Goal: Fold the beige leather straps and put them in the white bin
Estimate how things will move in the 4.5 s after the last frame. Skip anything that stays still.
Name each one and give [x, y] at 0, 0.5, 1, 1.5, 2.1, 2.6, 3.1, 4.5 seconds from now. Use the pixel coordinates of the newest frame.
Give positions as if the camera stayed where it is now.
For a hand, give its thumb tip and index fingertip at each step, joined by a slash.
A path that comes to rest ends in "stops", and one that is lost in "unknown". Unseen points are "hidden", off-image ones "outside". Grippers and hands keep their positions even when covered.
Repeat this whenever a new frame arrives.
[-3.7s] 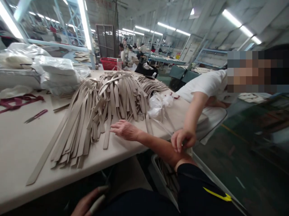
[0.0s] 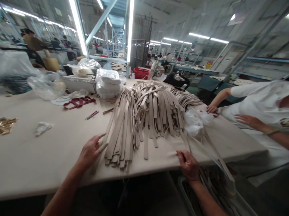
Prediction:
beige leather strap: [110, 125] [109, 129] [108, 133] [138, 154] [201, 181] outside [256, 203] [172, 183]
clear plastic sleeve: [205, 151] [205, 151] [205, 151] [205, 151] [205, 151] [205, 151] [205, 151] outside
right hand: [178, 153]/[177, 154] [179, 154]/[176, 156] [180, 157]/[177, 157] [176, 170]/[162, 165] [216, 162]/[205, 155] [280, 189]/[262, 185] [257, 188]/[239, 184] [159, 162]/[151, 164]

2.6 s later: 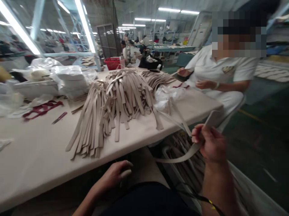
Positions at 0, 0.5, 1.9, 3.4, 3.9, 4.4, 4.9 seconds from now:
beige leather strap: [176, 160] [205, 144] [118, 163] [121, 144] [94, 176] [105, 176] [99, 181]
clear plastic sleeve: [172, 120] [172, 120] [109, 198] hidden outside [61, 203] [62, 208]
left hand: [131, 171]/[133, 168] [166, 129]/[173, 125] [115, 158]/[111, 154] unknown
right hand: [204, 128]/[198, 129] [200, 134]/[192, 136] [115, 138]/[113, 142] [127, 131]/[125, 137] [112, 169]/[118, 178] [119, 172]/[123, 177] [114, 175]/[112, 171]

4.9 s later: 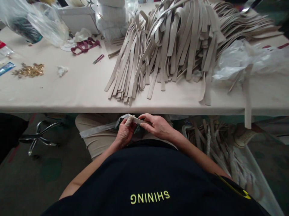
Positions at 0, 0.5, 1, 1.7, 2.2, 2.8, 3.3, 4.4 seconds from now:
beige leather strap: [142, 122] [170, 123] [170, 124] [153, 121] [151, 120] [154, 120] [151, 119] [157, 144]
clear plastic sleeve: [104, 127] [149, 116] [139, 117] [139, 117] [138, 117] [138, 117] [139, 118] [144, 143]
left hand: [133, 115]/[131, 117] [163, 117]/[159, 120] [151, 118]/[147, 120] [150, 119]/[145, 121] [147, 118]/[144, 120] [145, 119]/[143, 120] [143, 120]/[142, 120] [103, 120]/[110, 120]
right hand: [142, 124]/[140, 121] [172, 125]/[168, 113] [176, 124]/[172, 114] [155, 121]/[152, 116] [156, 121]/[153, 113] [158, 123]/[155, 119] [171, 127]/[165, 123] [231, 122]/[225, 125]

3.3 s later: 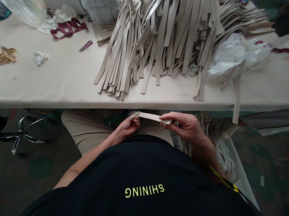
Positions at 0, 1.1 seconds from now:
beige leather strap: [145, 115] [150, 142]
clear plastic sleeve: [133, 114] [136, 141]
left hand: [137, 116]/[135, 116] [93, 116]/[100, 117]
right hand: [165, 125]/[159, 120] [225, 119]/[219, 122]

